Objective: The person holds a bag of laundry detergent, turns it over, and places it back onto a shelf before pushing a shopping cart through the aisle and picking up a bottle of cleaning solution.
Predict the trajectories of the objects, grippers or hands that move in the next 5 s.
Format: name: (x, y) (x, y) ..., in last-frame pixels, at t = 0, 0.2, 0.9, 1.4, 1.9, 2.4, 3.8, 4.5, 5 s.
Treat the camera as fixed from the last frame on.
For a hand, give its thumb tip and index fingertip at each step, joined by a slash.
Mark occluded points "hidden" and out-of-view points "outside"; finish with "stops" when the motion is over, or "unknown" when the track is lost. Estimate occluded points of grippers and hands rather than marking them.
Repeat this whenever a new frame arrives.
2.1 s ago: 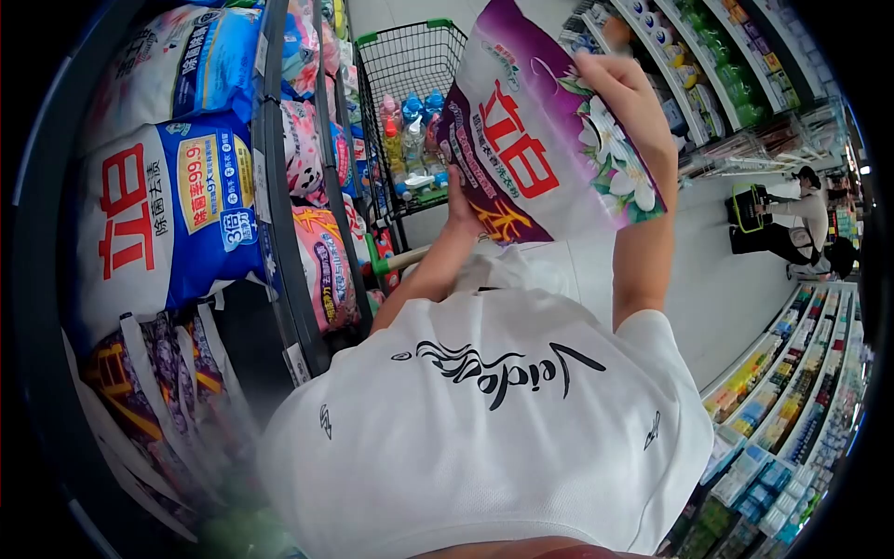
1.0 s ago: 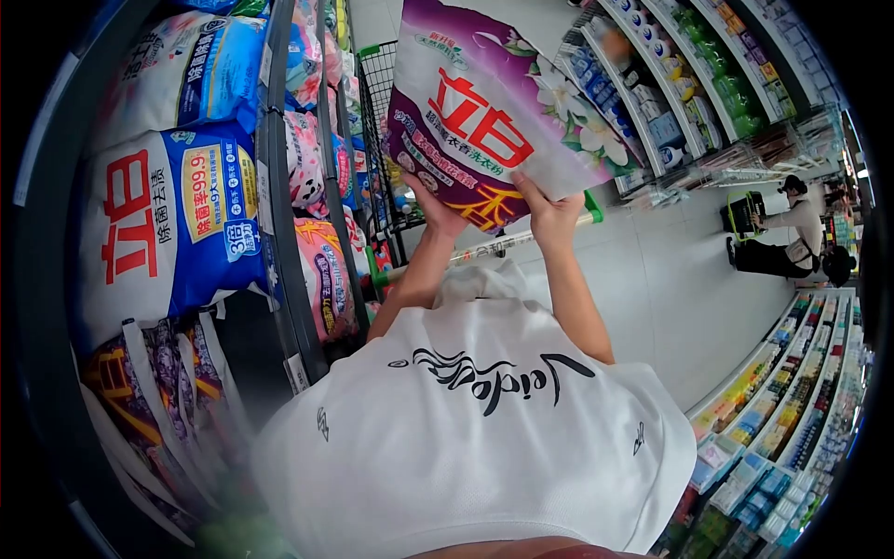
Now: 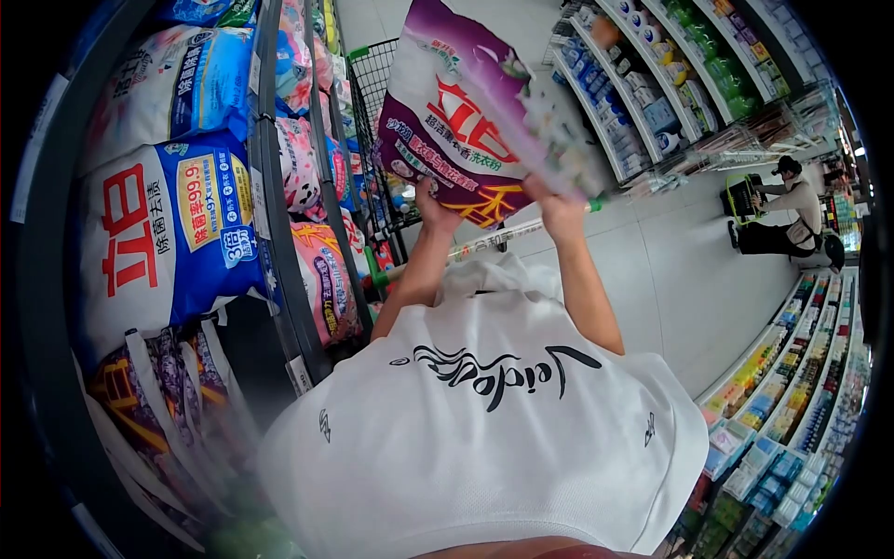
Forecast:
purple and white laundry detergent bag: (482, 116) (488, 122) (450, 139) (494, 128) (475, 158) (464, 163) (516, 155) (469, 120) (441, 151)
left hand: (426, 178)/(442, 150) (426, 189)/(438, 151) (421, 179)/(442, 151) (425, 182)/(439, 155) (448, 185)/(453, 160) (443, 183)/(449, 162) (423, 187)/(449, 164) (397, 187)/(422, 159) (400, 177)/(426, 147)
right hand: (523, 179)/(530, 158) (570, 138)/(557, 131) (542, 215)/(525, 200) (636, 132)/(652, 114) (505, 120)/(493, 107) (486, 136)/(487, 122) (519, 65)/(526, 56) (509, 193)/(515, 151) (498, 194)/(491, 169)

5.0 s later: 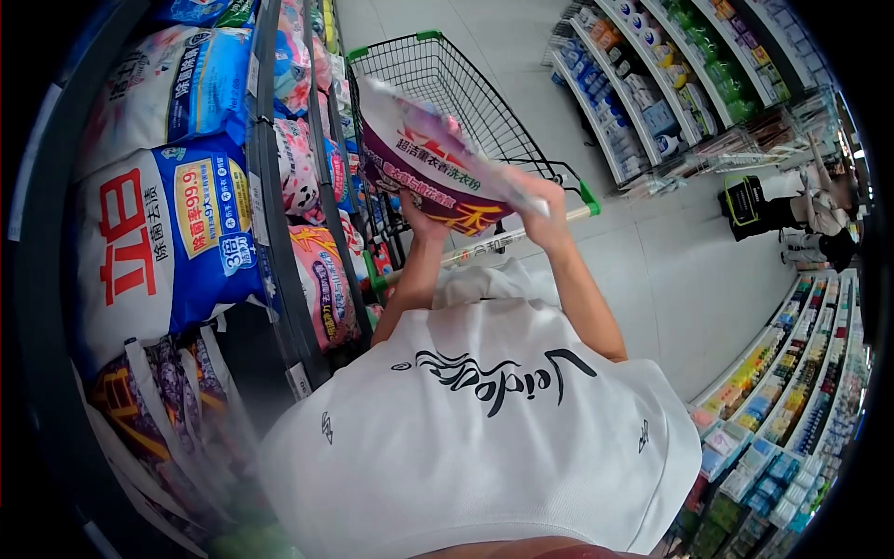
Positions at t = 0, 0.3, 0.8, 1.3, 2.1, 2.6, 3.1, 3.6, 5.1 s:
purple and white laundry detergent bag: (441, 157) (475, 122) (462, 122) (461, 131) (430, 177) (480, 122) (458, 150) (467, 127) (436, 175)
left hand: (400, 182)/(426, 152) (405, 188)/(427, 159) (400, 183)/(428, 156) (402, 184)/(430, 158) (426, 185)/(455, 165) (411, 184)/(438, 159) (411, 182)/(438, 158) (403, 188)/(428, 158) (394, 177)/(419, 138)
right hand: (499, 201)/(493, 176) (536, 156)/(529, 147) (495, 197)/(508, 158) (489, 200)/(492, 179) (493, 230)/(474, 201) (542, 168)/(531, 156) (503, 206)/(503, 182) (549, 160)/(524, 159) (538, 191)/(537, 178)

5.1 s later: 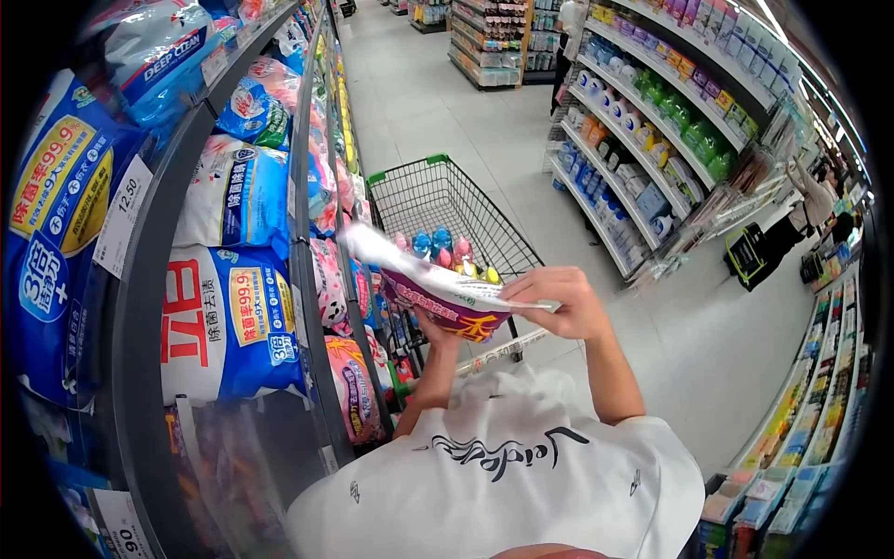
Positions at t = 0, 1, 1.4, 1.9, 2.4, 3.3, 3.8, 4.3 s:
purple and white laundry detergent bag: (444, 293) (455, 274) (478, 258) (479, 258) (478, 252) (461, 251) stops
left hand: (412, 296)/(431, 262) (416, 298)/(437, 275) (423, 303)/(444, 280) (423, 305)/(444, 281) (423, 303)/(443, 281) (422, 297)/(447, 276) (419, 303)/(440, 281) (421, 300)/(441, 281)
right hand: (519, 299)/(516, 289) (543, 303)/(544, 292) (552, 277)/(553, 268) (530, 288)/(531, 276) (521, 281)/(530, 270) (501, 313)/(502, 274) (511, 287)/(512, 284) (503, 299)/(508, 300)

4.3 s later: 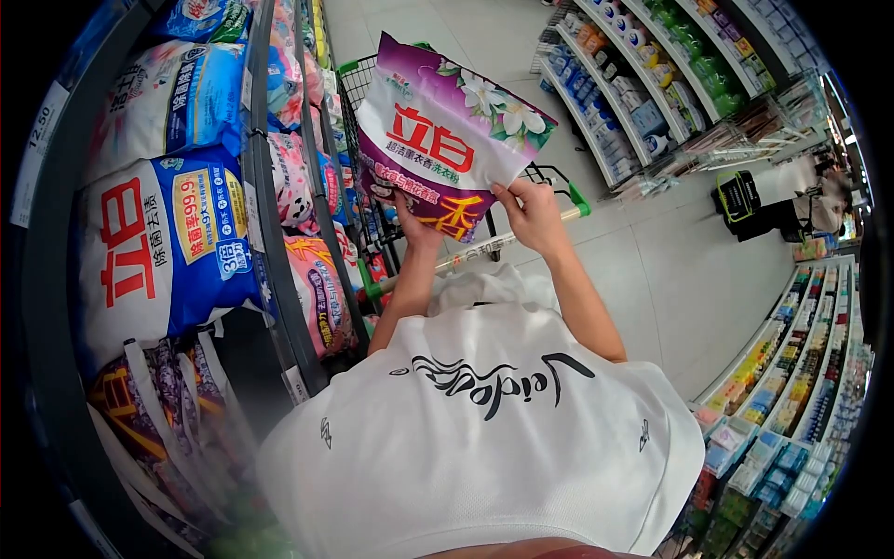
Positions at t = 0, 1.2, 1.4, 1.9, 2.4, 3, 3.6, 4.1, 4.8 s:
purple and white laundry detergent bag: (444, 134) (466, 131) (469, 131) (463, 129) (443, 146) (413, 186) (459, 140) (444, 140) (440, 134)
right hand: (492, 188)/(497, 190) (510, 163)/(514, 154) (522, 148)/(524, 146) (528, 158)/(526, 153) (500, 186)/(500, 167) (476, 231)/(443, 216) (534, 150)/(523, 157) (500, 194)/(495, 179) (489, 194)/(485, 182)

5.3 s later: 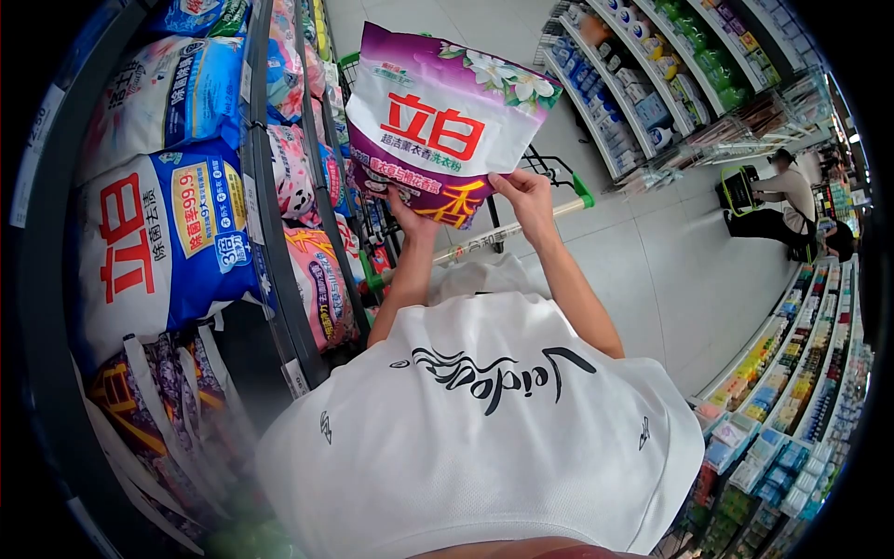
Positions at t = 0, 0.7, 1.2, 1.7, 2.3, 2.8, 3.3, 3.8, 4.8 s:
purple and white laundry detergent bag: (443, 123) (444, 121) (457, 106) (494, 101) (487, 162) (495, 162) (494, 160) (490, 145) (485, 95)
left hand: (387, 186)/(407, 162) (387, 188)/(407, 162) (396, 177)/(420, 152) (397, 194)/(428, 148) (412, 161)/(423, 161) (427, 177)/(431, 174) (429, 180)/(433, 177) (392, 158)/(412, 155) (464, 211)/(475, 168)
right hand: (493, 178)/(487, 171) (491, 170)/(484, 167) (468, 201)/(479, 166) (499, 193)/(506, 161) (519, 238)/(524, 208) (526, 236)/(529, 205) (526, 231)/(530, 202) (525, 216)/(530, 188) (556, 139)/(543, 136)

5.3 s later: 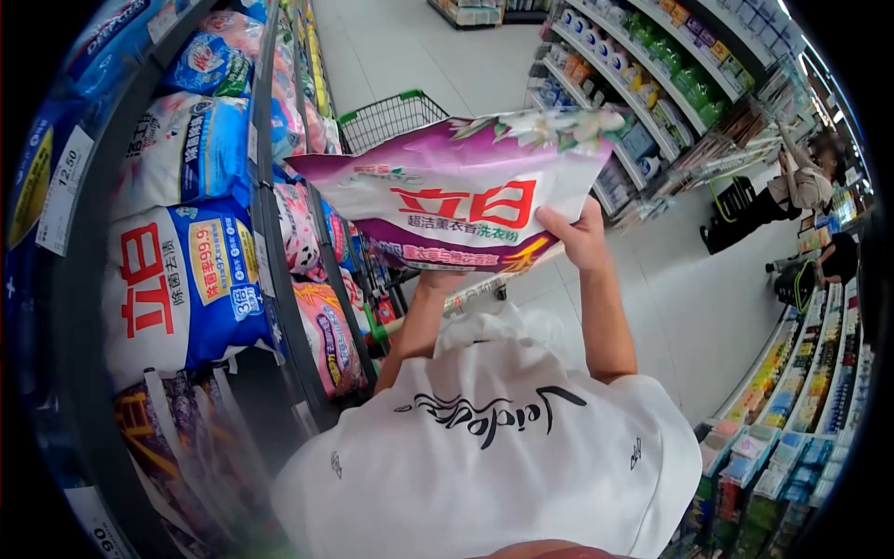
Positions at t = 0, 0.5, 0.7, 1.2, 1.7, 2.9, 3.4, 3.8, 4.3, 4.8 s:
purple and white laundry detergent bag: (461, 196) (462, 203) (454, 210) (429, 200) (375, 245) (398, 348) (434, 421) (426, 505) (440, 532) (449, 546)
left hand: (459, 260)/(461, 222) (460, 267)/(462, 226) (458, 284)/(458, 233) (438, 284)/(421, 244) (433, 302)/(393, 289) (471, 359)/(420, 362) (477, 413)/(425, 410) (462, 479)/(411, 475) (483, 505)/(432, 496) (500, 522)/(452, 518)
right hand: (535, 225)/(533, 200) (528, 218)/(527, 185) (541, 206)/(536, 174) (518, 183)/(492, 156) (434, 170)/(409, 171) (423, 366)/(373, 389) (400, 416)/(408, 432) (427, 444)/(403, 465) (448, 489)/(445, 511) (441, 494)/(438, 510)

